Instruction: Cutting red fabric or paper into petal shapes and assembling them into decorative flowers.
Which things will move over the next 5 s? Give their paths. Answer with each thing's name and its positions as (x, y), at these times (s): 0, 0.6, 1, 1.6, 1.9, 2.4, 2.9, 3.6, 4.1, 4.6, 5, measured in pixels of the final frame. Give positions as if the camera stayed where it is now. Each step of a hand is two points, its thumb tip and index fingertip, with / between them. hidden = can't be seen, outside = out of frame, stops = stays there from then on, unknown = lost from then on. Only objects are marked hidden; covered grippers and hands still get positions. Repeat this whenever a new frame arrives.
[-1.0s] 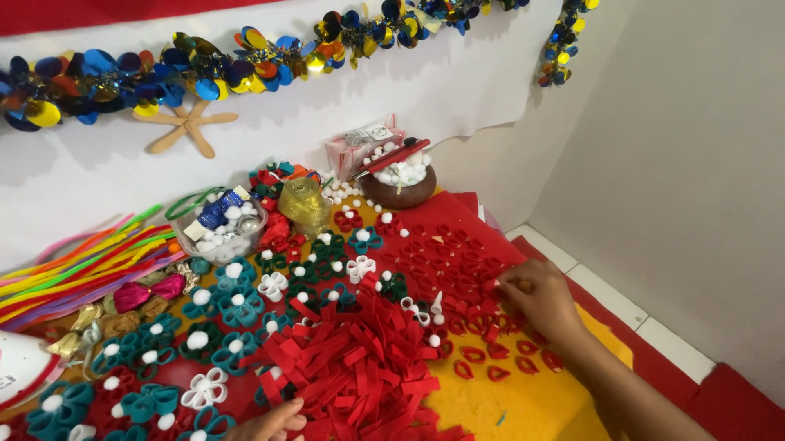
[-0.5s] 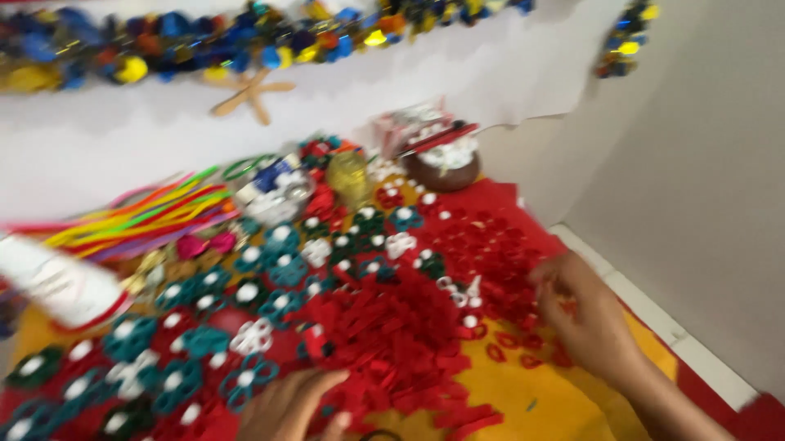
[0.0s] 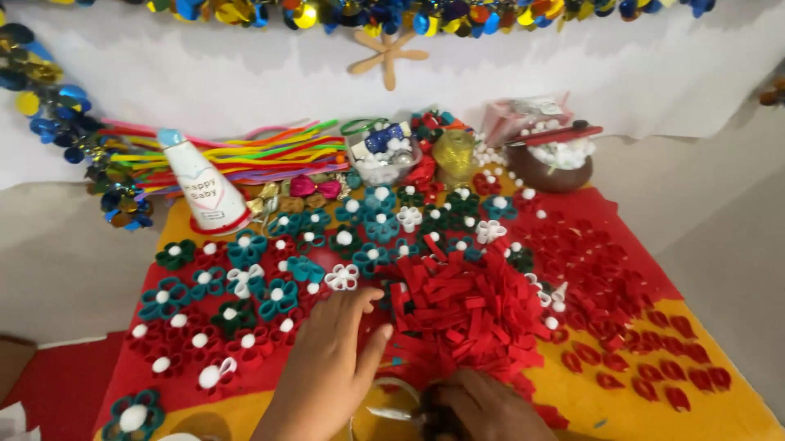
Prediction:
black-handled scissors: (417, 418) (467, 296) (452, 345) (466, 353) (470, 350) (474, 350) (472, 347) (442, 315) (432, 344) (394, 410) (398, 412)
roll of yellow double-sided tape: (386, 409) (411, 400) (398, 359) (396, 355) (400, 361) (402, 366) (399, 364) (384, 401) stops
small snippet of yellow tape: hidden hidden hidden hidden hidden hidden (427, 323) hidden hidden (338, 259) (349, 268)
left hand: (387, 335)/(378, 296) (403, 394)/(417, 377) (400, 384)/(402, 317) (393, 376)/(401, 313) (401, 387)/(410, 326) (407, 397)/(413, 335) (401, 392)/(411, 334) (383, 339)/(377, 320) (394, 341)/(391, 342) (344, 308)/(335, 268) (355, 318)/(343, 273)
right hand: (453, 423)/(437, 398) (468, 319)/(451, 315) (473, 381)/(438, 364) (476, 380)/(444, 353) (474, 370)/(445, 350) (484, 375)/(451, 351) (482, 363)/(454, 349) (469, 347)/(466, 296) (459, 365)/(451, 315) (452, 403)/(437, 389) (410, 339)/(411, 319)

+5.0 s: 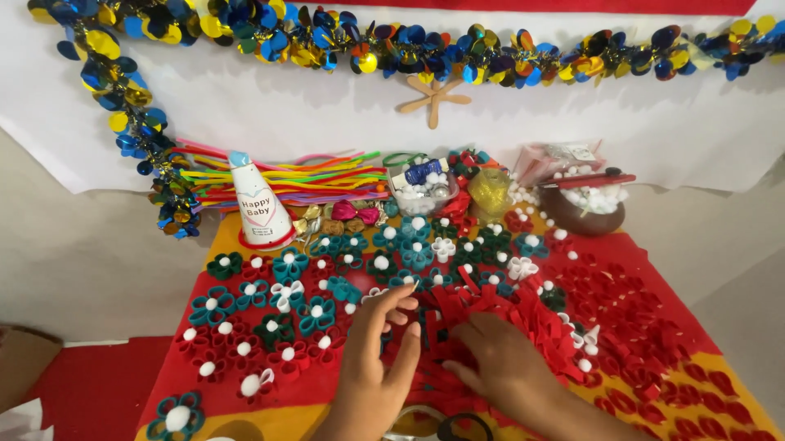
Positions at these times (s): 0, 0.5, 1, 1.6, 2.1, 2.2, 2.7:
small snippet of yellow tape: (416, 285) (430, 301) (434, 303) (456, 285) (458, 305) (458, 298) (451, 293)
red felt strip: hidden hidden hidden hidden hidden (480, 327) (469, 342)
left hand: (416, 334)/(411, 289) (426, 346)/(423, 305) (428, 346)/(425, 304) (452, 325)/(452, 287) (456, 336)/(455, 307) (463, 335)/(456, 303) (464, 341)/(450, 294)
right hand: (453, 363)/(455, 343) (492, 320)/(490, 313) (490, 333)/(482, 315) (487, 357)/(479, 327) (495, 334)/(488, 320) (491, 339)/(488, 323) (479, 365)/(470, 352)

